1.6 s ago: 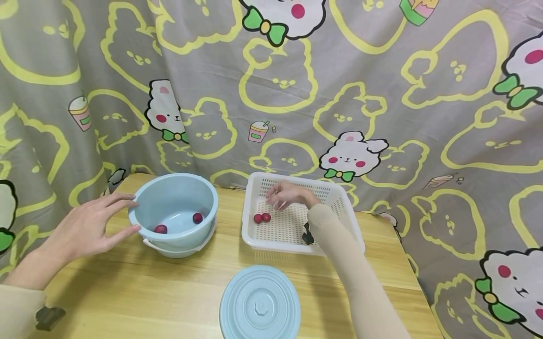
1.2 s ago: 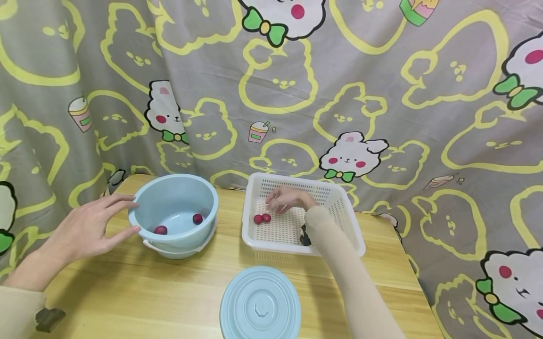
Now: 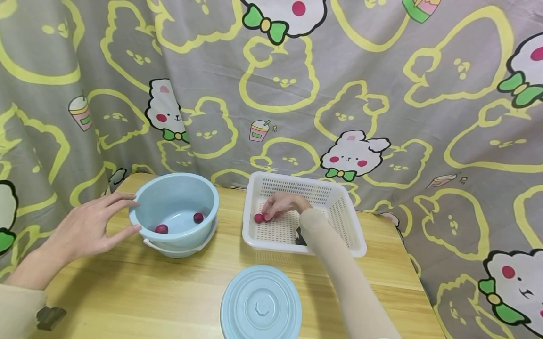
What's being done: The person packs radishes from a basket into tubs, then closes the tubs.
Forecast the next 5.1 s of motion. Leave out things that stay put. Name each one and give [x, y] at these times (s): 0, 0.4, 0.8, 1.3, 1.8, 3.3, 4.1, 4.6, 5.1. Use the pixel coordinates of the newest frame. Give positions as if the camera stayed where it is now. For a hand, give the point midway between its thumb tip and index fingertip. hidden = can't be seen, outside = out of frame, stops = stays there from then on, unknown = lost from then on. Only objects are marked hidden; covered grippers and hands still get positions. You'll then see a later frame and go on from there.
small red radish: [267, 217] [269, 214] [271, 207] [271, 201] [268, 196] [231, 193] [195, 199] [183, 202] [181, 207]
right hand: [264, 219] [267, 217] [270, 210] [270, 204] [267, 198] [229, 194] [194, 200] [181, 204] [178, 208]

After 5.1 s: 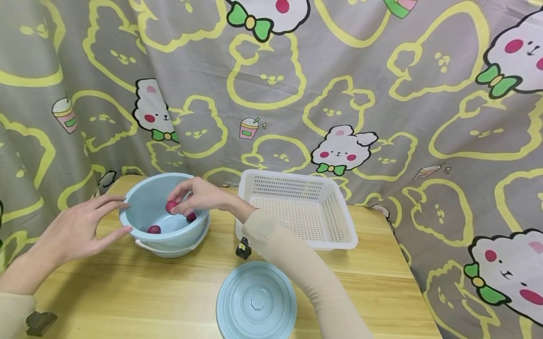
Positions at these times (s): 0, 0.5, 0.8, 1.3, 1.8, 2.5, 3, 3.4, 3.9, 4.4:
small red radish: [171, 206] [178, 201] [167, 219] hidden hidden hidden hidden hidden hidden hidden
right hand: [168, 208] [169, 208] [169, 207] [171, 204] [189, 190] [226, 177] [245, 180] [252, 188] [254, 195] [256, 203]

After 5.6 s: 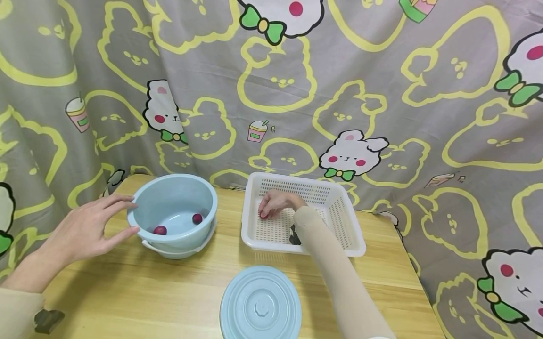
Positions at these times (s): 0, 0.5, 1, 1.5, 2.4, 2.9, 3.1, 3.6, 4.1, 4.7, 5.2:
small red radish: [264, 215] [263, 205] [263, 199] [253, 192] [222, 190] [196, 197] [189, 200] [181, 206] [180, 209] [178, 232] [178, 232]
left hand: [134, 220] [134, 220] [134, 221] [135, 220] [134, 220] [135, 220] [135, 220] [135, 220] [134, 220] [138, 219] [169, 229]
right hand: [261, 217] [262, 206] [261, 200] [251, 191] [220, 189] [193, 196] [185, 199] [177, 207] [176, 210] [189, 204] [232, 212]

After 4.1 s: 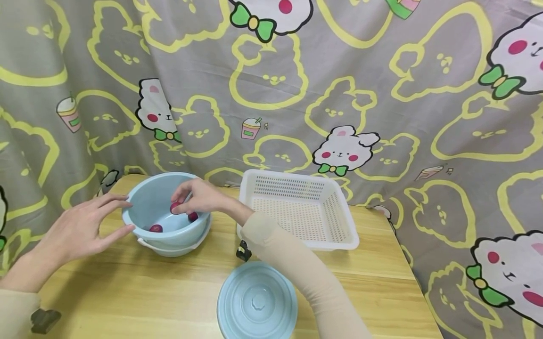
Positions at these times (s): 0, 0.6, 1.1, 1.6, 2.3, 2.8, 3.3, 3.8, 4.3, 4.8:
small red radish: [175, 207] [173, 230] stops
left hand: [129, 218] [132, 217] [163, 227] [205, 249] [229, 283] [231, 299] [229, 309] [231, 311] [228, 309] [227, 315]
right hand: [170, 208] [183, 201] [227, 208] [253, 227] [279, 268] [284, 297] [287, 313] [283, 313] stops

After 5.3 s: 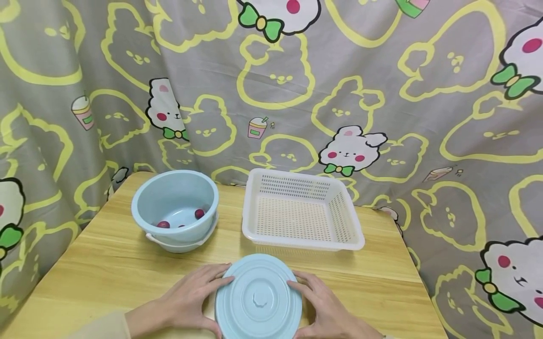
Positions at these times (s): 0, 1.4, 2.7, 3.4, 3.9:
round light blue lid: [259, 299] [227, 255] [185, 229] [176, 209] [173, 203]
left hand: [228, 310] [193, 264] [148, 244] [134, 228] [134, 219]
right hand: [289, 314] [265, 262] [222, 230] [209, 214] [205, 205]

